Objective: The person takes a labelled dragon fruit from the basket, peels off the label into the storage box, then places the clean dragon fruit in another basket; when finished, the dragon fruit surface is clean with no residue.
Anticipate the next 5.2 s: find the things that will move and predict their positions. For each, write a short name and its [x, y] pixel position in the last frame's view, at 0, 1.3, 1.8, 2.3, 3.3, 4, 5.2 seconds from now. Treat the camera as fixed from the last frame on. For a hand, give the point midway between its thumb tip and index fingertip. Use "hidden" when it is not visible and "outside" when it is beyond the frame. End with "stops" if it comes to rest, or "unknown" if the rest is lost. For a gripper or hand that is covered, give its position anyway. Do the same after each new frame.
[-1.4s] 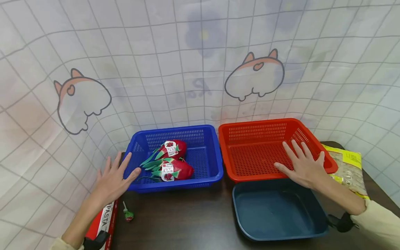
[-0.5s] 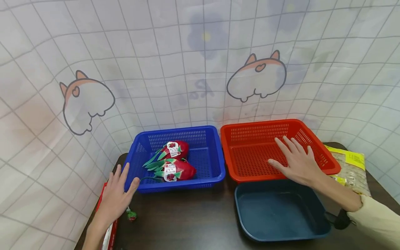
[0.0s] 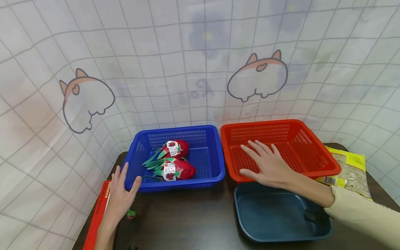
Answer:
white fruit label sticker: [169, 172] [169, 172] [169, 172] [169, 172] [170, 172] [176, 172] [181, 164]
right hand: [239, 158] [166, 167] [167, 167] [162, 169] [163, 170] [163, 168] [167, 155]

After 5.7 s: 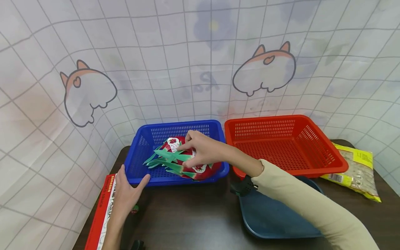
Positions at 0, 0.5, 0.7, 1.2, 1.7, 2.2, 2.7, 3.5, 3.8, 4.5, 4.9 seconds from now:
red dragon fruit with green scales: [197, 167] [205, 175] [211, 177] [223, 181] [214, 195] [206, 207] [205, 210] [201, 212] stops
white fruit label sticker: [199, 167] [211, 177] [218, 179] [233, 183] [224, 197] [215, 209] [213, 211] [208, 210] [207, 214] [204, 219] [205, 219]
right hand: [181, 156] [192, 165] [198, 166] [212, 171] [202, 184] [194, 198] [192, 201] [193, 204] [200, 202] [207, 210] [204, 210]

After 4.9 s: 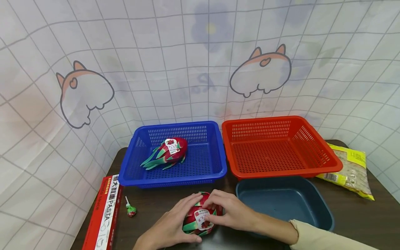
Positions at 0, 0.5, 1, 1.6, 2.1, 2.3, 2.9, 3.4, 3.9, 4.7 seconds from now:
white fruit label sticker: [203, 219] [204, 219] [204, 217] [206, 205] [227, 191] [243, 186] [256, 193] [251, 203] stops
right hand: [203, 210] [203, 208] [204, 203] [211, 194] [236, 186] [250, 181] [260, 191] [253, 199] [252, 202] [253, 203]

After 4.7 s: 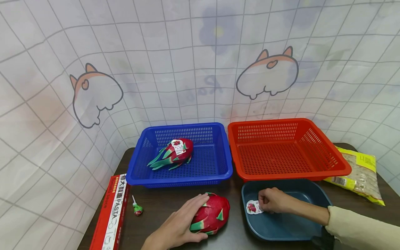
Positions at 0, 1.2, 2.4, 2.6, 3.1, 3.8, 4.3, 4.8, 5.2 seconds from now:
red dragon fruit with green scales: [208, 214] [207, 214] [209, 215] [209, 215] [207, 210] [228, 181] [264, 151] [274, 143] [286, 143]
left hand: [208, 211] [208, 211] [212, 213] [211, 213] [208, 208] [228, 180] [262, 149] [276, 142] [289, 140]
right hand: [259, 205] [271, 189] [326, 160] stops

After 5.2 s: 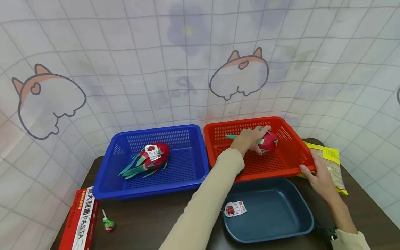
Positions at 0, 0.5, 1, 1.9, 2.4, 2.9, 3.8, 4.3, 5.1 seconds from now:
red dragon fruit with green scales: [261, 142] [259, 140] [256, 143] [254, 144] stops
left hand: [263, 139] [261, 137] [259, 140] [251, 135] [250, 146] [232, 178] [176, 170] [152, 170] [121, 172]
right hand: [298, 156] [299, 155] [300, 155] [300, 155] [298, 155] [297, 155] [272, 151] [245, 160] [198, 157]

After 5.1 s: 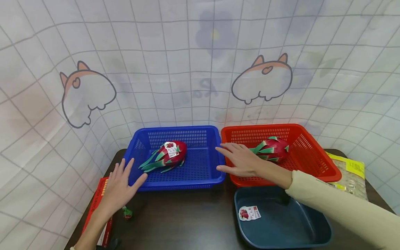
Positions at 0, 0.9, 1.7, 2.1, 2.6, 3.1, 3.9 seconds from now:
red dragon fruit with green scales: [169, 154] [169, 154] [168, 155] [169, 155] [169, 155] [171, 157] [174, 146]
right hand: [216, 157] [170, 145] [168, 148] [168, 148] [168, 149] [171, 148] [173, 139]

